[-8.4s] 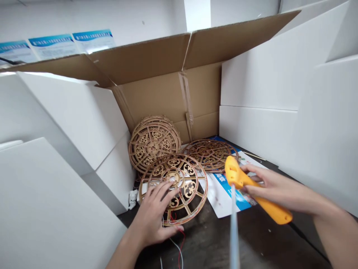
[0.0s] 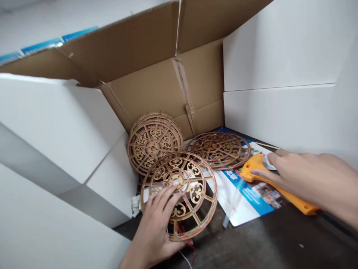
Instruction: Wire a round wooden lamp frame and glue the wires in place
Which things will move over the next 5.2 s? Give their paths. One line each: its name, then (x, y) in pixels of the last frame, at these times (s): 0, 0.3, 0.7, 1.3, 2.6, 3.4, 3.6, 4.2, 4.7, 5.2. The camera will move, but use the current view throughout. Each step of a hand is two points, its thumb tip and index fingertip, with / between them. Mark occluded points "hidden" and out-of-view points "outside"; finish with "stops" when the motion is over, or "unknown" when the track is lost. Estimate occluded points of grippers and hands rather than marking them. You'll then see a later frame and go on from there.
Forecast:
orange hot glue gun: (271, 180) (239, 166) stops
left hand: (186, 237)/(182, 194) (187, 238)/(183, 194) (191, 240)/(184, 194) (193, 245)/(181, 193) (192, 245)/(183, 193) (191, 248)/(184, 193) (191, 248)/(183, 191) (192, 246)/(183, 195) (180, 234)/(187, 192) (174, 233)/(184, 195)
right hand: (251, 170)/(275, 172) (190, 208)/(190, 201) (187, 204)/(183, 200) (187, 204)/(181, 200) (187, 192)/(185, 192) (183, 189)/(181, 191) (183, 189)/(181, 190) (180, 187)/(182, 188) (179, 189)/(180, 190) (194, 178)/(193, 183)

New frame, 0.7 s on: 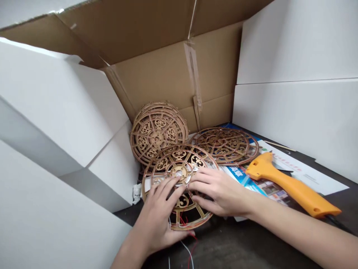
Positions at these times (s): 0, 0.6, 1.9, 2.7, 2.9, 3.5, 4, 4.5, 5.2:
left hand: (193, 231)/(188, 186) (195, 236)/(185, 185) (193, 236)/(187, 185) (193, 239)/(188, 185) (193, 238)/(188, 183) (193, 237)/(187, 186) (182, 224)/(192, 185) (176, 223)/(188, 187) (183, 222)/(187, 188)
right hand: (192, 196)/(187, 191) (191, 196)/(185, 191) (192, 184)/(189, 184) (187, 181)/(185, 183) (187, 181)/(185, 182) (184, 179)/(186, 180) (183, 181)/(184, 181) (201, 171)/(198, 176) (195, 202)/(192, 190)

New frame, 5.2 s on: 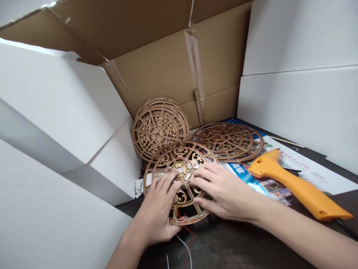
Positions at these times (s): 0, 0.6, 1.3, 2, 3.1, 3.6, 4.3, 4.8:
right hand: (193, 199)/(190, 187) (186, 198)/(190, 187) (188, 196)/(192, 190) (197, 171)/(197, 174) (183, 180)/(186, 177) (184, 179)/(183, 175) (184, 180)/(183, 177) (190, 174)/(190, 176)

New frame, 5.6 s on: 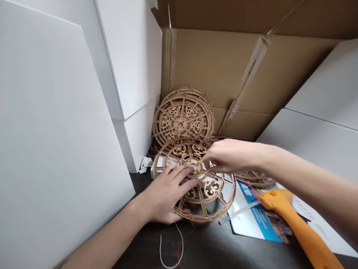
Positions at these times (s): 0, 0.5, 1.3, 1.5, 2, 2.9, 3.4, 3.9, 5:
right hand: (212, 169)/(209, 171) (194, 170)/(193, 172) (193, 164)/(190, 164) (206, 171)/(203, 171) (205, 192)/(201, 182) (205, 189)/(199, 180) (202, 176)/(200, 173) (201, 177)/(196, 176) (199, 178)/(195, 170)

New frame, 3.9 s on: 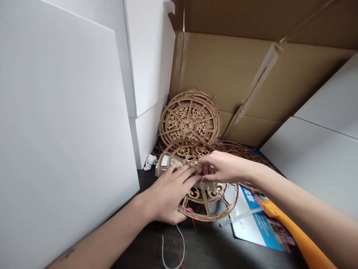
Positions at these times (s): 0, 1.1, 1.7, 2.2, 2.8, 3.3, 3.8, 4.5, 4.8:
right hand: (205, 178)/(200, 176) (202, 179)/(199, 171) (203, 180)/(205, 171) (203, 172)/(207, 171) (201, 169)/(203, 166) (201, 169)/(201, 166) (202, 168)/(203, 165) (199, 164)/(199, 163) (200, 164)/(197, 160)

